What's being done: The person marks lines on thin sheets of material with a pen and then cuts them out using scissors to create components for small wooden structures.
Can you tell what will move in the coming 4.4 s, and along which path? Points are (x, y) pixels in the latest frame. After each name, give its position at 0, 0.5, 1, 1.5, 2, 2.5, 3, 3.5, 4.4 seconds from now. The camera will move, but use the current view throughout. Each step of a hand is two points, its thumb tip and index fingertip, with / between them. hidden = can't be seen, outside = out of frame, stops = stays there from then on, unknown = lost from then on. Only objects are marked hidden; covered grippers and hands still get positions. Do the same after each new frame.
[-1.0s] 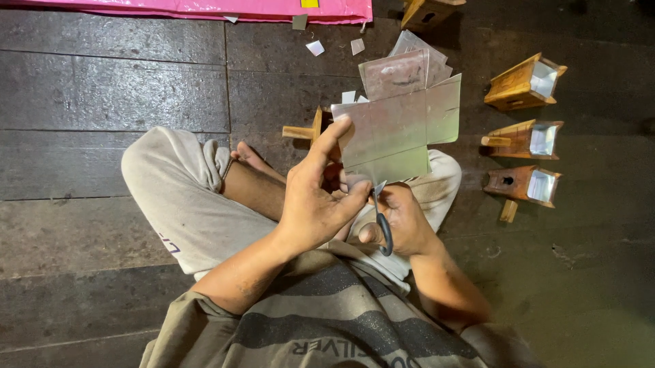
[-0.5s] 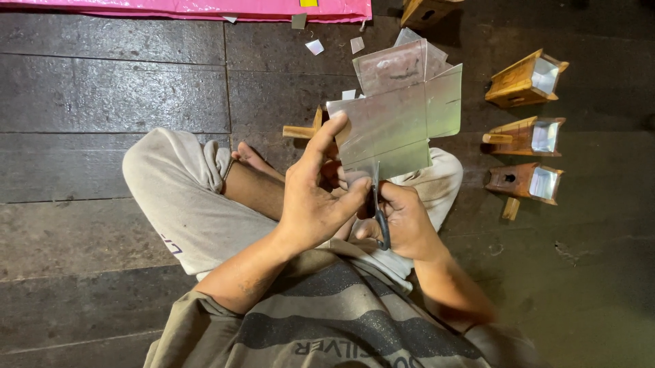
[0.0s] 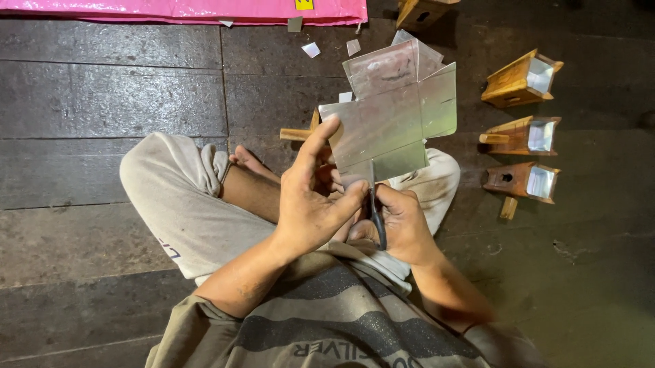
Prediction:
cross-shaped thin metal sheet: (389, 114) (388, 114) (342, 90) (346, 103) (352, 108) (353, 109) (353, 111) stops
left hand: (360, 182)/(327, 112) (361, 180)/(331, 116) (329, 145)/(320, 115) (350, 161)/(339, 142) (359, 168)/(349, 154) (360, 173)/(352, 158) stops
right hand: (327, 231)/(344, 213) (336, 227)/(350, 211) (350, 248)/(351, 212) (342, 230)/(354, 203) (329, 232)/(335, 189) (328, 228)/(330, 187) (336, 235)/(333, 188) (337, 234)/(337, 199) (335, 232)/(346, 216)

